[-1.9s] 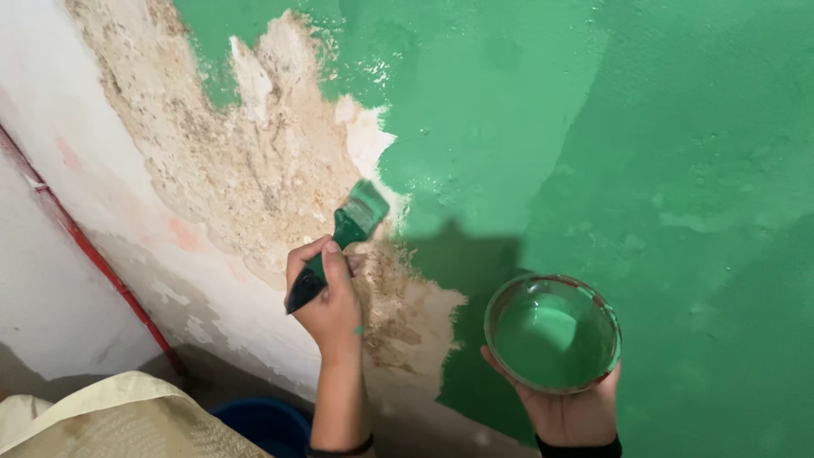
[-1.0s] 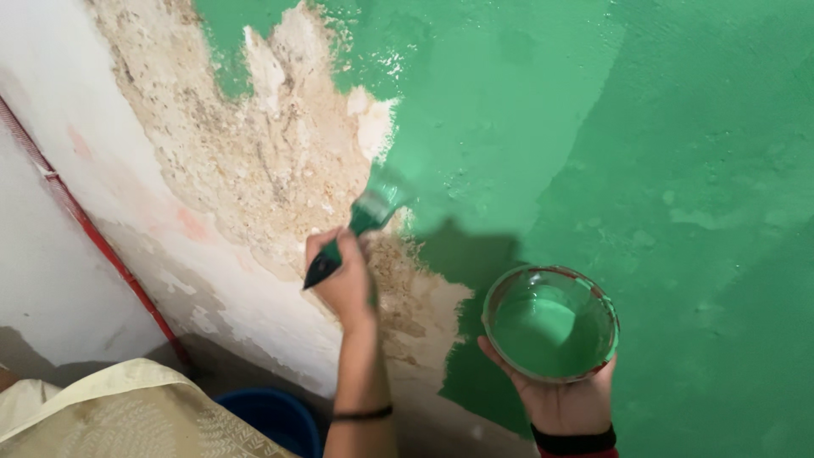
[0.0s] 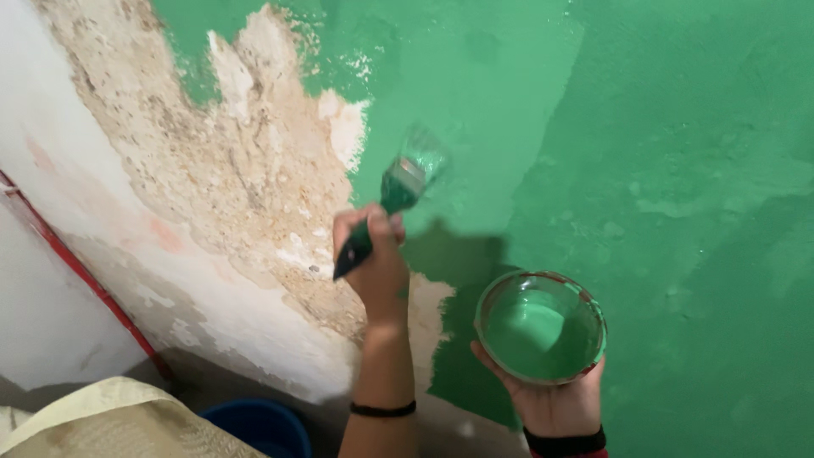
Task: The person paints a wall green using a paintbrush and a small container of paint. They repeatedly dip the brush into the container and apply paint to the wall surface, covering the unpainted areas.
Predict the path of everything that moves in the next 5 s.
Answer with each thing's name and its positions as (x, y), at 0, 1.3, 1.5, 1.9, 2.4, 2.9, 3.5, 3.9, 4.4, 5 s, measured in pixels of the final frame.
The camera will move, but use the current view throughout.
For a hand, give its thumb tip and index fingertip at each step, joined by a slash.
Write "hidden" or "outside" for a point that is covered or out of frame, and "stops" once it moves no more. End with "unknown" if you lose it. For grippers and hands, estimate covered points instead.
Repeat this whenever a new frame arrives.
green-handled paintbrush: (392, 201) (413, 245) (420, 246) (350, 218) (378, 209) (387, 193) (354, 142) (316, 113) (369, 214) (344, 118)
small clear paint container: (541, 328) (538, 335) (536, 336) (541, 339) (536, 338) (537, 341) (542, 283) (530, 286) (531, 287) (521, 276)
left hand: (371, 217)/(370, 220) (396, 256)/(398, 257) (404, 263)/(404, 262) (333, 236)/(330, 233) (368, 220)/(366, 220) (368, 207)/(366, 206) (339, 147)/(337, 149) (321, 135)/(309, 106) (361, 228)/(367, 200) (345, 124)/(342, 100)
right hand: (591, 321)/(537, 290) (587, 331)/(535, 300) (588, 333)/(535, 303) (590, 336)/(542, 305) (586, 344)/(539, 311) (593, 335)/(539, 306) (602, 272)/(537, 239) (591, 273)/(526, 245) (589, 273)/(523, 243) (586, 263)/(517, 233)

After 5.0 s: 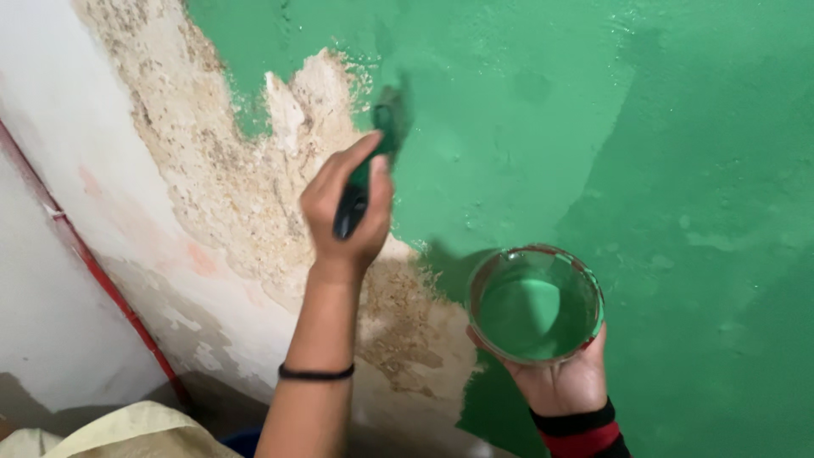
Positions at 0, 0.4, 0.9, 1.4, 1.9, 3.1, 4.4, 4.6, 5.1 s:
green-handled paintbrush: (370, 159) (377, 175) (407, 119) (375, 118) (357, 251) (325, 261) (407, 374) (443, 397) (495, 433)
small clear paint container: (535, 305) (535, 311) (541, 309) (532, 323) (527, 329) (535, 377) (544, 453) outside outside
left hand: (371, 164)/(369, 143) (368, 179)/(366, 160) (399, 131)/(397, 113) (379, 138)/(372, 115) (359, 262)/(359, 258) (313, 264)/(319, 252) (372, 371)/(376, 374) (418, 382)/(418, 388) (495, 414)/(485, 422)
right hand: (598, 293)/(530, 264) (597, 296)/(530, 266) (606, 299)/(537, 267) (590, 313)/(532, 281) (578, 316)/(527, 284) (578, 365)/(527, 343) (598, 453)/(558, 418) (599, 457)/(556, 421) outside/(544, 447)

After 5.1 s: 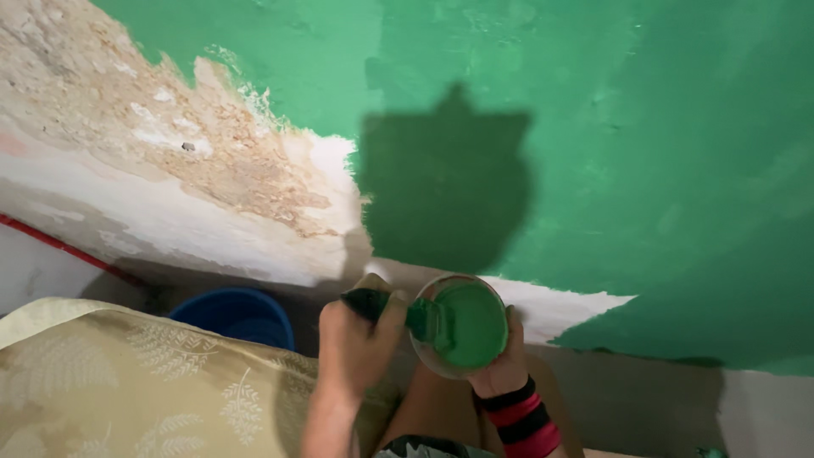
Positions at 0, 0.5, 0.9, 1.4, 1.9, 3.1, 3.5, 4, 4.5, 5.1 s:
green-handled paintbrush: (401, 314) (355, 309) (278, 254) (270, 230) (232, 223) (252, 192) (234, 200) (235, 169) (312, 186) (288, 204)
small clear paint container: (458, 326) (434, 304) (373, 230) (447, 246) (453, 253) (458, 256) (448, 260) (457, 275) (460, 277) (457, 283)
left hand: (399, 295)/(390, 304) (334, 290)/(340, 296) (244, 268)/(262, 250) (286, 253)/(274, 235) (249, 236)/(232, 222) (249, 219)/(247, 196) (225, 226)/(228, 206) (218, 202)/(222, 184) (293, 206)/(303, 193) (275, 231)/(279, 215)
right hand: (513, 308)/(465, 294) (485, 282)/(437, 262) (423, 205)/(367, 186) (490, 236)/(451, 218) (496, 240)/(454, 222) (499, 243)/(456, 223) (494, 250)/(448, 227) (509, 264)/(463, 236) (514, 267)/(474, 241) (507, 270)/(465, 243)

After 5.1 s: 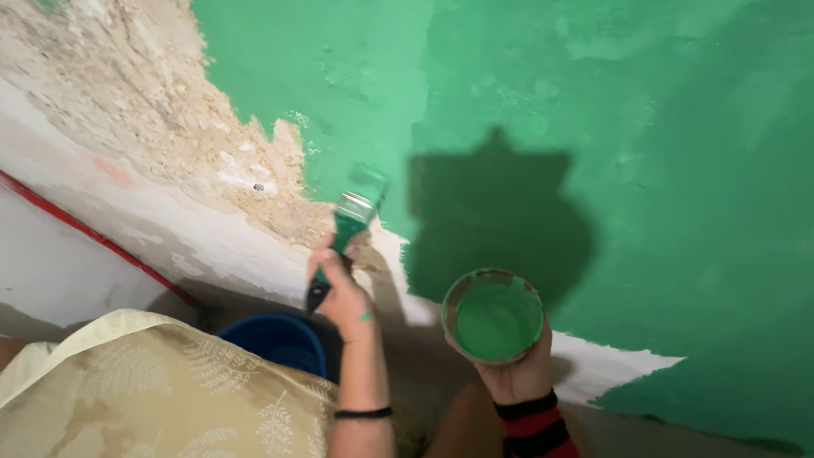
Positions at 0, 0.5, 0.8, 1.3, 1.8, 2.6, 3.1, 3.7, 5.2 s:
green-handled paintbrush: (343, 237) (341, 256) (317, 247) (312, 240) (327, 285) (298, 239) (279, 224) (316, 231) (271, 207)
small clear paint container: (492, 317) (485, 316) (483, 315) (480, 316) (475, 317) (479, 313) (478, 317) (471, 318) (485, 319)
left hand: (331, 259)/(335, 246) (324, 262)/(333, 256) (299, 268)/(304, 252) (297, 249)/(306, 237) (312, 277)/(321, 273) (283, 256)/(290, 243) (275, 235)/(276, 221) (283, 232)/(294, 219) (250, 216)/(257, 204)
right hand: (543, 307)/(502, 279) (534, 306)/(498, 280) (530, 305)/(497, 279) (528, 306)/(496, 282) (524, 305)/(487, 282) (527, 304)/(492, 279) (528, 304)/(493, 277) (520, 306)/(488, 279) (534, 306)/(497, 279)

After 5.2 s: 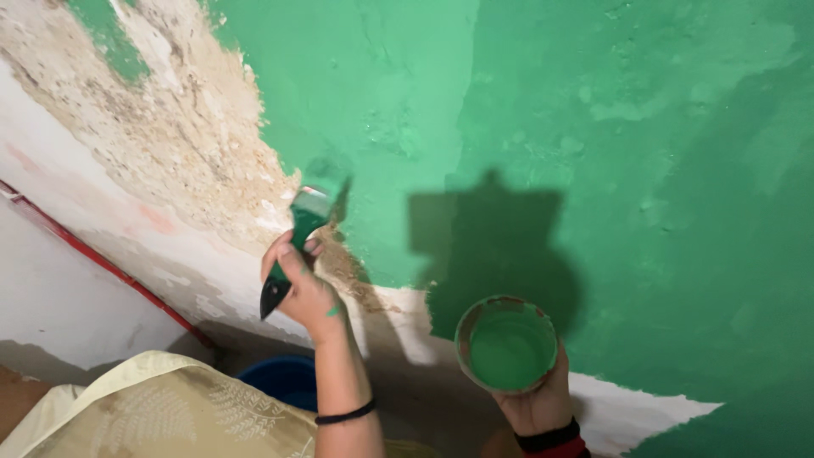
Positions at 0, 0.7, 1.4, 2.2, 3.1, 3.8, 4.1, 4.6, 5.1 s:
green-handled paintbrush: (303, 232) (276, 226) (326, 235) (275, 236) (350, 325) (349, 353) (358, 354) (376, 362) (254, 322)
small clear paint container: (506, 345) (502, 342) (497, 346) (500, 351) (519, 371) (512, 379) (496, 380) (480, 364) (403, 272)
left hand: (284, 240)/(290, 229) (276, 235)/(277, 225) (305, 243)/(313, 233) (261, 244)/(268, 235) (318, 340)/(335, 324) (311, 356)/(328, 355) (317, 351)/(334, 351) (333, 351)/(348, 353) (191, 362)/(218, 334)
right hand: (555, 332)/(518, 305) (554, 333)/(517, 305) (546, 334)/(507, 310) (549, 341)/(514, 315) (567, 363)/(536, 338) (557, 369)/(518, 345) (546, 370)/(512, 347) (529, 352)/(490, 330) (460, 246)/(397, 237)

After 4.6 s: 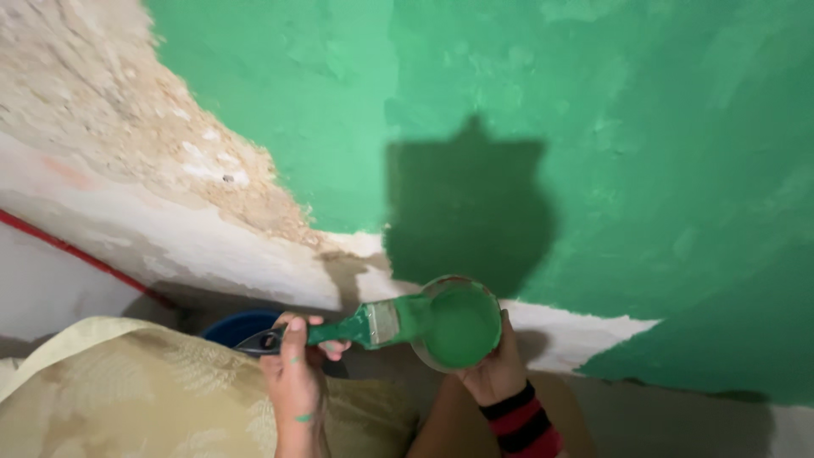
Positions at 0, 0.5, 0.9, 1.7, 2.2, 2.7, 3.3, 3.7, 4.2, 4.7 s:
green-handled paintbrush: (343, 331) (193, 302) (36, 309) (76, 154) outside (2, 51) (21, 29) outside outside outside
small clear paint container: (454, 323) (366, 237) (315, 218) (282, 141) (246, 125) (197, 35) (259, 120) (269, 73) (276, 85) (263, 73)
left hand: (294, 322)/(312, 323) (116, 355)/(150, 319) outside outside/(33, 203) outside outside outside outside outside outside
right hand: (504, 309)/(465, 288) (431, 204)/(356, 196) (393, 157)/(321, 155) (336, 37)/(222, 92) (309, 49)/(209, 88) outside (347, 43)/(244, 78) outside/(244, 25) (360, 1)/(245, 39) outside/(237, 30)

